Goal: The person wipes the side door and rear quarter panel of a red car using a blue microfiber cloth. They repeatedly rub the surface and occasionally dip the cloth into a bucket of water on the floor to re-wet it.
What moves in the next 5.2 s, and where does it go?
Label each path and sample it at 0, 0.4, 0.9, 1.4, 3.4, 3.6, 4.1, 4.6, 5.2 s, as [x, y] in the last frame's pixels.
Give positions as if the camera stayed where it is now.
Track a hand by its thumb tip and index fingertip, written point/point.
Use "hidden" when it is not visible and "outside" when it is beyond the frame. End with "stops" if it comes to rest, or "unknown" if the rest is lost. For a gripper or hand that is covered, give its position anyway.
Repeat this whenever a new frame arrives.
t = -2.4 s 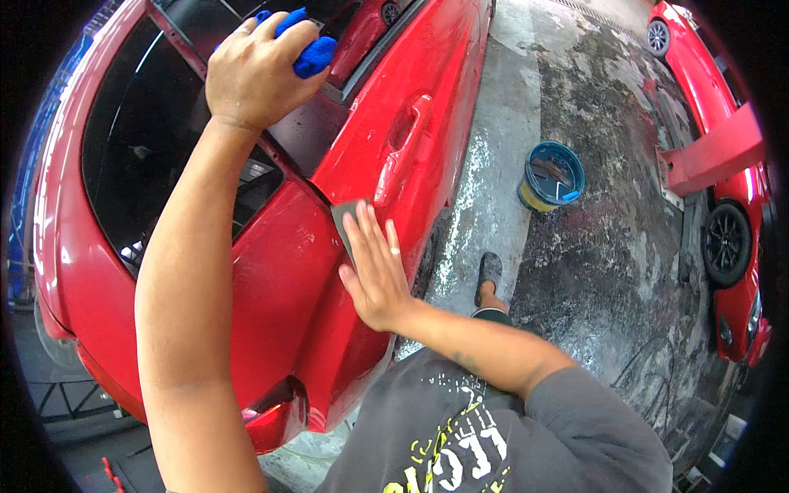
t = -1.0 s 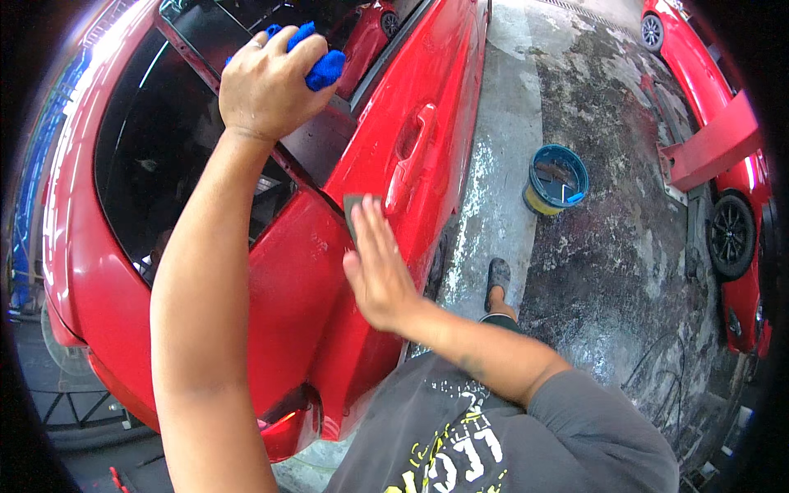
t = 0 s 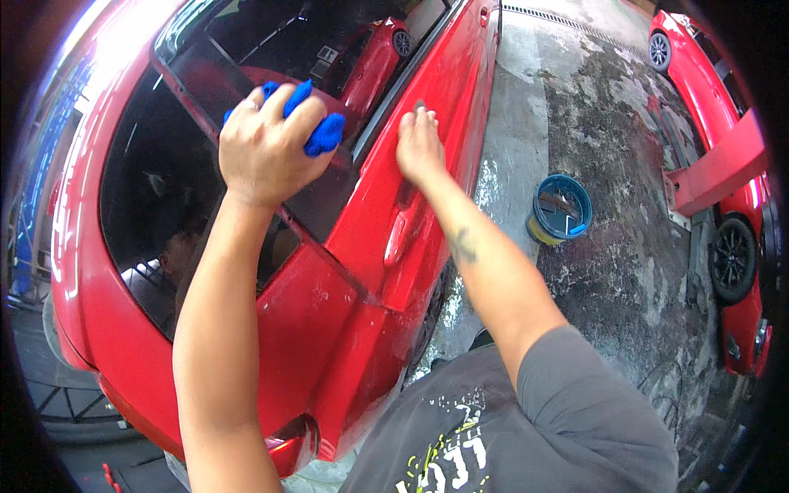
blue microfiber cloth: [308, 121] [293, 133] [349, 270] [336, 215] [350, 212] [340, 222] [338, 237] [383, 130] [405, 102]
gray sandpaper sheet: [420, 108] [414, 161] [404, 229] [396, 292] hidden [412, 246] [439, 172] [425, 196] [429, 174]
left hand: [326, 129]/[317, 111] [307, 139]/[304, 124] [366, 283]/[363, 283] [345, 225]/[344, 212] [368, 227]/[366, 212] [359, 228]/[360, 224] [354, 237]/[358, 241] [392, 132]/[385, 123] [413, 105]/[413, 99]
right hand: [404, 114]/[422, 106] [448, 88]/[450, 97] [502, 223]/[503, 212] [395, 333]/[385, 305] [408, 236]/[423, 210] [396, 277]/[405, 243] [421, 195]/[429, 168] [414, 222]/[416, 194] [414, 199]/[419, 169]

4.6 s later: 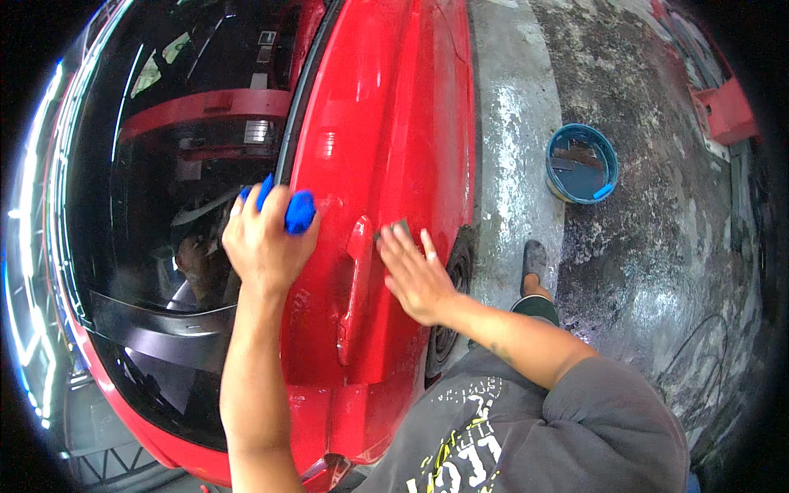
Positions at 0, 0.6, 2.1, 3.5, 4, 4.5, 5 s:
blue microfiber cloth: [288, 207] [310, 142] [318, 119] [315, 195] [324, 196] stops
gray sandpaper sheet: [394, 234] [390, 207] [406, 141] [418, 38] [435, 5] [423, 34] [424, 36]
left hand: [304, 200]/[286, 199] [326, 137]/[318, 132] [336, 123]/[324, 112] [339, 196]/[333, 189] [346, 198]/[340, 193] stops
right hand: [386, 274]/[383, 235] [375, 253]/[375, 206] [382, 169]/[391, 136] [411, 45]/[419, 33] [425, 7]/[431, 4] [414, 41]/[417, 32] [415, 49]/[419, 33]

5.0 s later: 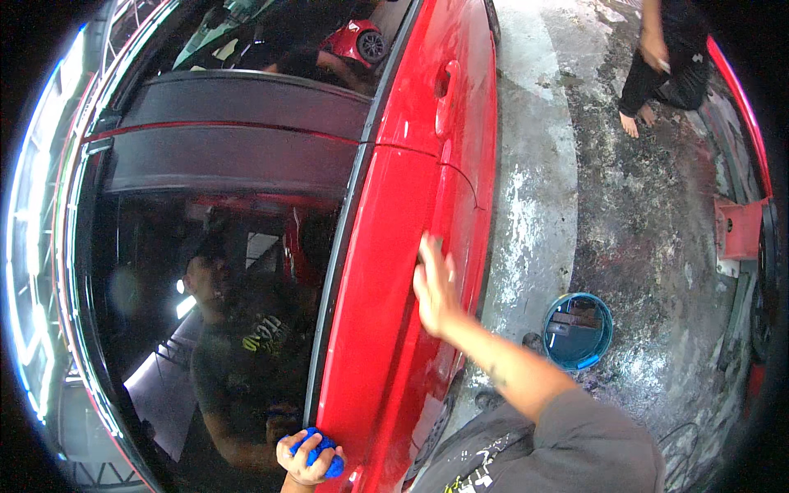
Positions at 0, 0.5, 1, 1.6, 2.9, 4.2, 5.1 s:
blue microfiber cloth: [319, 452] [321, 446] [315, 451] [321, 451] outside outside [298, 484]
gray sandpaper sheet: [430, 248] [451, 174] [431, 217] hidden hidden outside [416, 454]
left hand: [333, 447]/[330, 455] [336, 442]/[331, 449] [334, 446]/[331, 453] [340, 445]/[334, 451] outside outside [312, 486]/[307, 487]
right hand: [416, 271]/[426, 238] [438, 194]/[448, 169] [420, 225]/[432, 196] [423, 262]/[430, 232] [573, 452]/[582, 435] outside [418, 460]/[422, 435]

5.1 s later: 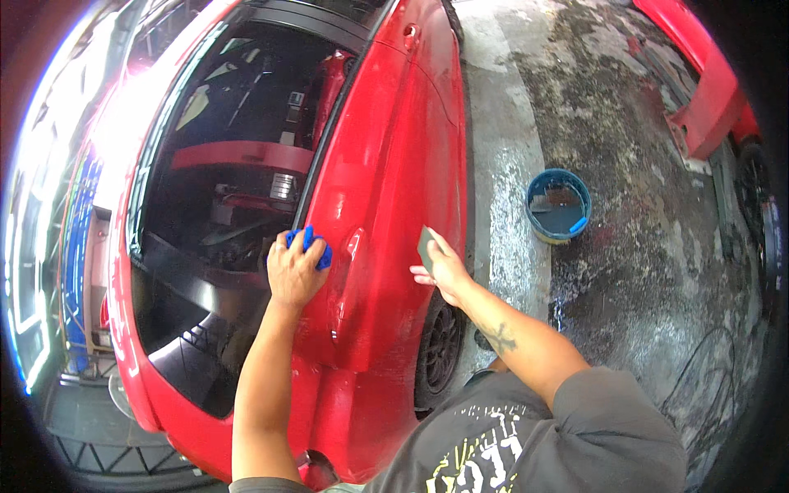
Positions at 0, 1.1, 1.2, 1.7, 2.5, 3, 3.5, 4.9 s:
blue microfiber cloth: [311, 248] [330, 175] [331, 176] [358, 105] [369, 91] stops
gray sandpaper sheet: [427, 248] [372, 226] [385, 185] [406, 112] [417, 82] [423, 80] [414, 95] hidden
left hand: [324, 261]/[319, 247] [341, 183]/[333, 171] [342, 184]/[334, 172] [366, 111]/[359, 101] [378, 95]/[372, 85] stops
right hand: [429, 242]/[430, 230] [368, 244]/[377, 221] [378, 189]/[387, 175] [401, 113]/[407, 108] [411, 84]/[416, 81] [426, 74]/[426, 71] [412, 101]/[417, 90] [418, 110]/[418, 101]

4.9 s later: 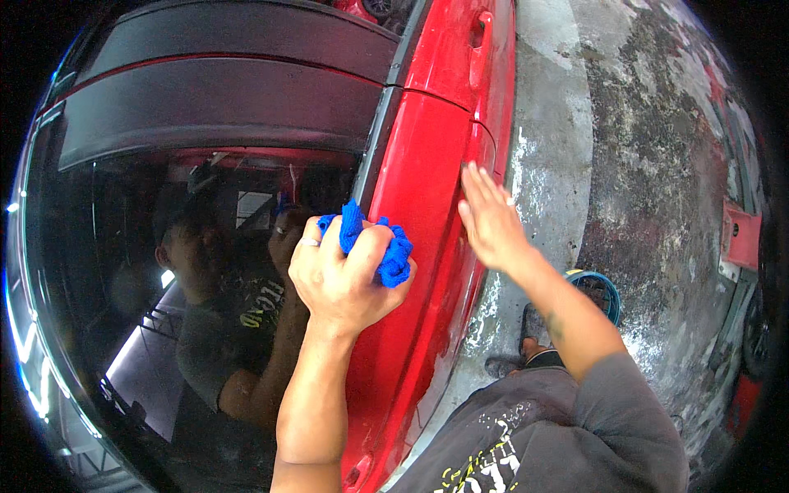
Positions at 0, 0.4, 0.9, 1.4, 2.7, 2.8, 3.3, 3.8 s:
blue microfiber cloth: [374, 245] [374, 239] [375, 242] [375, 239] [371, 242] [374, 240] [370, 249] [365, 228]
gray sandpaper sheet: hidden hidden [462, 190] [473, 137] [471, 157] hidden hidden hidden
left hand: [391, 249]/[383, 236] [397, 241]/[390, 230] [393, 248]/[386, 234] [394, 244]/[388, 231] [391, 243]/[382, 233] [393, 242]/[386, 231] [392, 248]/[379, 243] [386, 229]/[376, 222]
right hand: [464, 203]/[467, 171] [491, 139]/[488, 119] [465, 182]/[467, 156] [462, 148]/[479, 124] [463, 173]/[473, 144] [467, 146]/[476, 121] [426, 284]/[449, 240] [482, 142]/[481, 120]

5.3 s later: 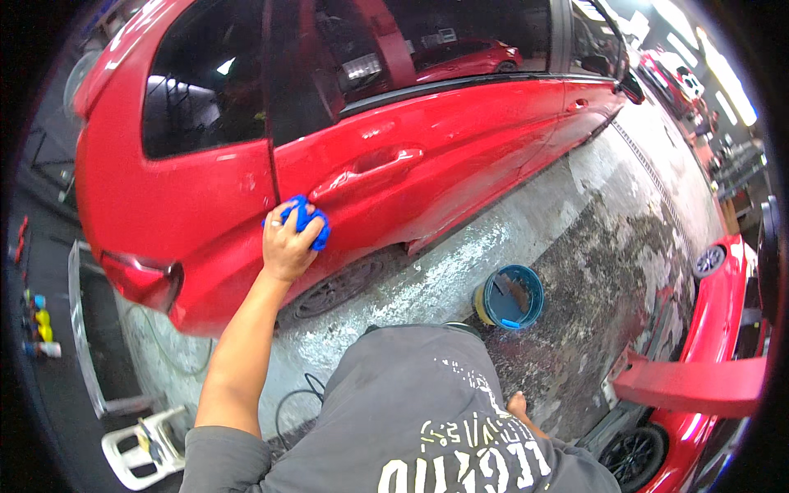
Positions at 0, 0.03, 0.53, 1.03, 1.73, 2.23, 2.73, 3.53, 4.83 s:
blue microfiber cloth: [304, 223] [282, 240] [285, 457] [274, 446] [371, 353] [489, 300] [468, 314] [447, 147] [386, 134]
gray sandpaper sheet: hidden hidden [532, 342] [526, 404] [535, 410] [499, 312] [483, 296] [442, 255] [323, 231]
left hand: [321, 237]/[324, 227] [298, 254]/[300, 243] [297, 453]/[278, 451] [286, 447]/[262, 442] [362, 328]/[374, 337] [489, 312]/[489, 296] [467, 318]/[465, 310] [429, 166]/[461, 145] [371, 139]/[414, 134]
right hand: [523, 389]/[522, 394] [509, 381]/[508, 385] [531, 346]/[534, 337] [527, 406]/[535, 400] [538, 411]/[536, 416] [503, 320]/[504, 315] [484, 316]/[481, 312] [457, 254]/[452, 245] [307, 238]/[336, 224]

